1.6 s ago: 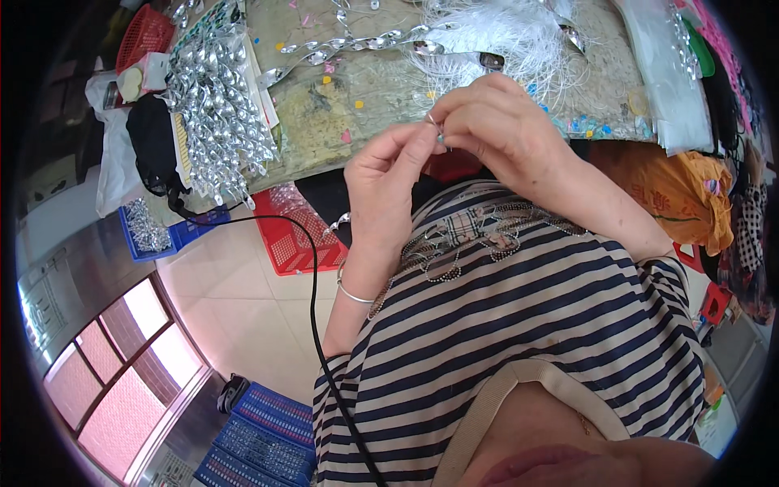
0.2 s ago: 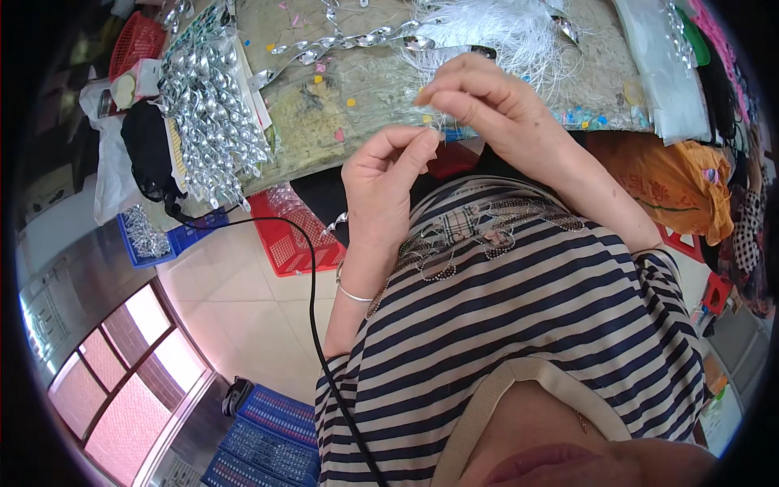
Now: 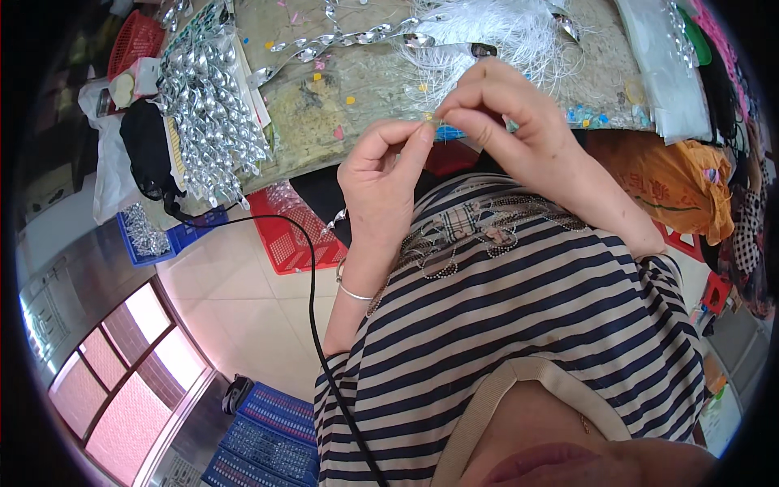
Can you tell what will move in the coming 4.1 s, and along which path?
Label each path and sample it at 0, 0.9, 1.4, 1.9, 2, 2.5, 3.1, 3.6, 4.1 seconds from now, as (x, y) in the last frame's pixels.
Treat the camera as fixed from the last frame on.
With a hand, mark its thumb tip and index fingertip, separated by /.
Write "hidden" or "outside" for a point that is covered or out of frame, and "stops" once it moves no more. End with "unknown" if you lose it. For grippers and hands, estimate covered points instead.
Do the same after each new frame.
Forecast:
silver twisted spiral ornament: (392, 173) (399, 167) (390, 176) (393, 178) (393, 179) (383, 194) (405, 214) (263, 132) (198, 91)
thin white string: (431, 119) (436, 123) (431, 122) (429, 127) (432, 128) (442, 129) (486, 128) hidden hidden
left hand: (428, 135)/(428, 128) (433, 137)/(430, 128) (422, 134)/(426, 127) (428, 138)/(429, 131) (431, 141)/(431, 133) (440, 145)/(445, 138) (434, 202)/(442, 185) (287, 162)/(287, 145) (183, 115)/(178, 111)
right hand: (459, 115)/(451, 108) (455, 129)/(452, 118) (449, 125)/(440, 125) (452, 137)/(440, 129) (450, 133)/(442, 128) (456, 97)/(453, 103) (539, 25)/(531, 28) (526, 27)/(508, 24) (492, 58)/(486, 45)

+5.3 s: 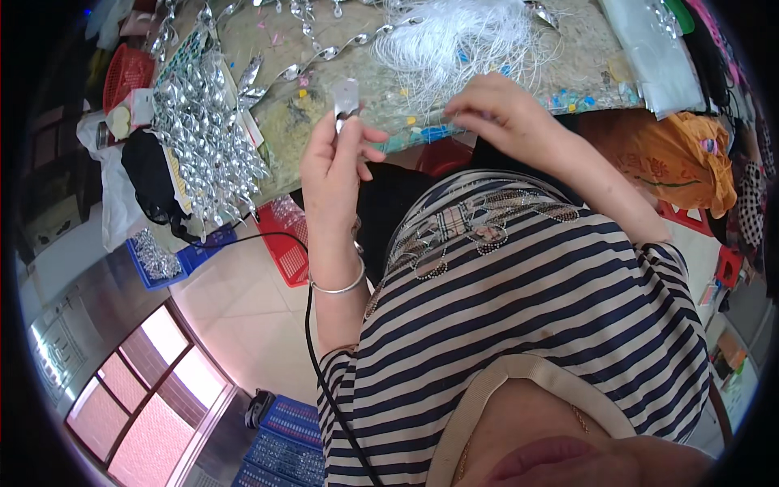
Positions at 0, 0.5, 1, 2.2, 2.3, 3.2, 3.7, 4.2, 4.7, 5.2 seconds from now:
silver twisted spiral ornament: (353, 189) (366, 215) (369, 209) (374, 209) (374, 208) (374, 194) (377, 187) (379, 182) (383, 180) (387, 184)
thin white string: hidden hidden hidden hidden hidden (406, 121) (408, 111) (413, 103) (412, 101) (419, 108)
left hand: (360, 121)/(367, 105) (363, 150)/(373, 138) (370, 147)/(378, 135) (368, 136)/(378, 124) (368, 135)/(378, 122) (394, 127)/(395, 124) (369, 128)/(387, 106) (393, 133)/(381, 96) (408, 139)/(393, 102) (420, 153)/(404, 103)
right hand: (464, 116)/(453, 106) (436, 123)/(432, 117) (452, 119)/(443, 108) unknown

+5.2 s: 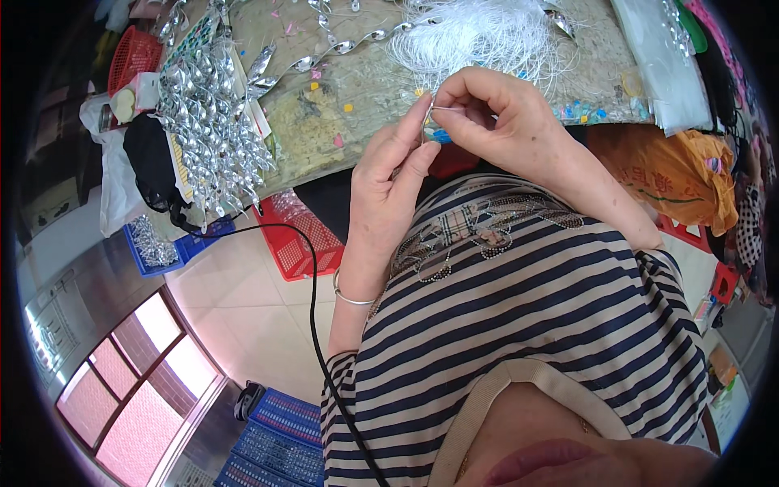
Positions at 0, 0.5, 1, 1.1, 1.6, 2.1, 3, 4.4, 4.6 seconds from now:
silver twisted spiral ornament: (396, 183) (391, 189) (390, 199) (388, 197) (348, 229) (354, 223) (368, 212) (376, 208) (378, 211)
thin white string: (438, 108) (432, 112) (421, 128) (421, 126) (425, 141) (427, 124) (419, 126) (424, 132) (424, 135)
left hand: (435, 154)/(422, 102) (429, 155)/(428, 113) (433, 163)/(430, 128) (434, 155)/(434, 133) (361, 186)/(365, 177) (394, 159)/(397, 146) (409, 144)/(418, 136) (432, 148)/(438, 143) (437, 154)/(442, 147)
right hand: (443, 118)/(446, 110) (445, 118)/(441, 109) (432, 124)/(427, 126) (431, 131)/(426, 133) (507, 91)/(502, 83) (464, 98)/(462, 97) (433, 102)/(424, 108) (435, 126)/(426, 126) (435, 132)/(427, 131)

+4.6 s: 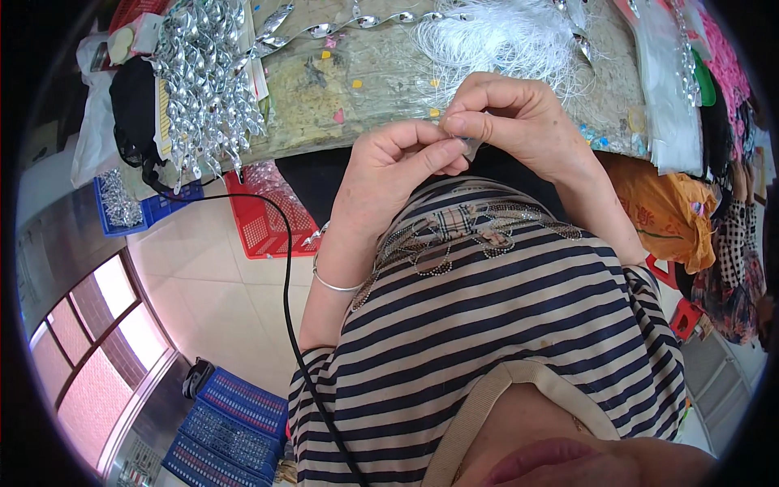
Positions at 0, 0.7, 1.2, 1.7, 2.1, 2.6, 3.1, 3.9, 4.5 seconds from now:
silver twisted spiral ornament: (377, 195) (379, 189) (386, 188) (375, 185) (382, 175) (382, 178) (389, 179) (387, 172) (383, 185)
thin white string: (443, 124) (447, 109) (448, 124) (466, 122) (440, 114) (443, 116) (446, 124) (440, 121) (434, 119)
left hand: (452, 146)/(457, 141) (437, 127)/(443, 117) (448, 141)/(452, 134) (430, 136)/(428, 126) (433, 131)/(435, 123) (432, 129)/(434, 125) (443, 137)/(443, 137) (436, 138)/(433, 130) (425, 131)/(432, 127)
right hand: (457, 124)/(447, 121) (473, 96)/(456, 105) (472, 131)/(454, 118) (497, 108)/(494, 113) (462, 127)/(457, 121) (461, 124)/(463, 125) (451, 114)/(451, 115) (461, 130)/(456, 117) (454, 127)/(450, 124)

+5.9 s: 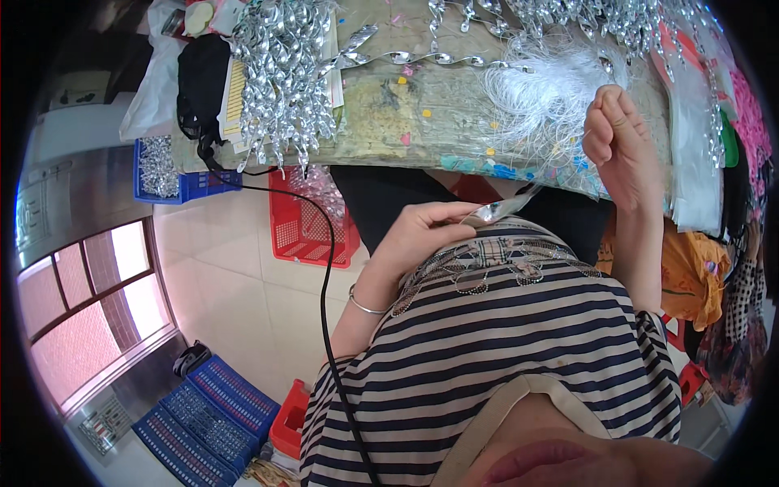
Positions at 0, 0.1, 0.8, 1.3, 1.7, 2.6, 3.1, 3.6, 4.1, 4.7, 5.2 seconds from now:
silver twisted spiral ornament: (456, 223) (465, 227) (296, 78) (305, 72) (266, 56) hidden hidden hidden hidden hidden hidden
silver twisted spiral ornament: (438, 58) (438, 58) (438, 58) (438, 58) (438, 58) (425, 28) (357, 148) (404, 196) (425, 191) (430, 180) (433, 178)
thin white string: (570, 149) (586, 137) hidden hidden hidden hidden hidden hidden hidden hidden hidden
thin white string: hidden hidden hidden hidden hidden hidden hidden hidden (505, 112) (499, 131) hidden
left hand: (467, 231)/(476, 213) (461, 236)/(470, 217) (296, 85)/(284, 70) (308, 88)/(293, 78) (259, 65)/(244, 74) (373, 66)/(373, 60) (372, 75)/(371, 55) (426, 135)/(442, 134) (463, 133)/(468, 117) (488, 123)/(486, 129) (461, 111)/(473, 106)
right hand: (612, 92)/(600, 101) (618, 88)/(607, 96) (563, 135)/(546, 128) (552, 141)/(537, 136) (530, 121)/(520, 121) (524, 83)/(524, 81) (506, 139)/(504, 135) (471, 93)/(476, 89) (514, 106)/(511, 116) (511, 140)/(508, 142) (524, 138)/(518, 135)

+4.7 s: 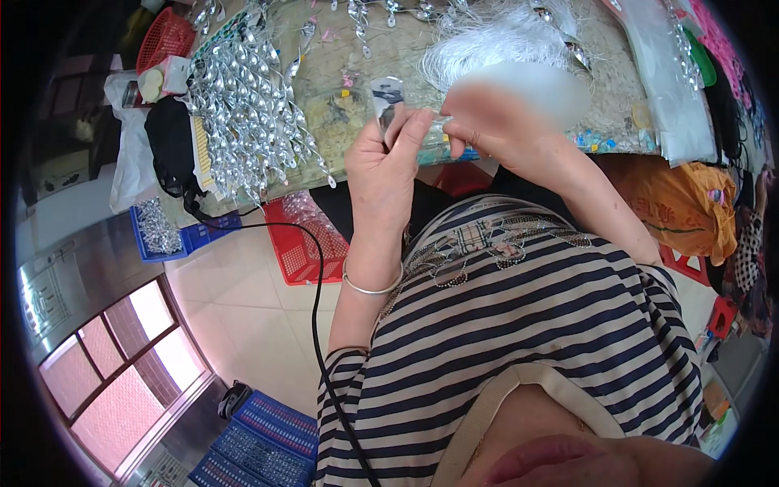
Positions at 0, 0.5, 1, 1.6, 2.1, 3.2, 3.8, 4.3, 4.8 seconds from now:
silver twisted spiral ornament: (393, 183) (397, 180) (395, 178) (393, 180) hidden (393, 186) (398, 188) (398, 194) (396, 205)
thin white string: (438, 118) hidden hidden (436, 107) (433, 108) (429, 109) (431, 105) (428, 114) (430, 138)
left hand: (423, 115)/(425, 120) (392, 111)/(407, 101) (416, 128)/(403, 88) (415, 132)/(403, 94) unknown
right hand: (453, 123)/(451, 126) (460, 119)/(456, 117) (453, 109)/(454, 105) (451, 114)/(452, 110) (450, 113)/(451, 109) (444, 114)/(446, 110) (442, 112)/(444, 108) (443, 113)/(441, 103) (435, 134)/(436, 137)

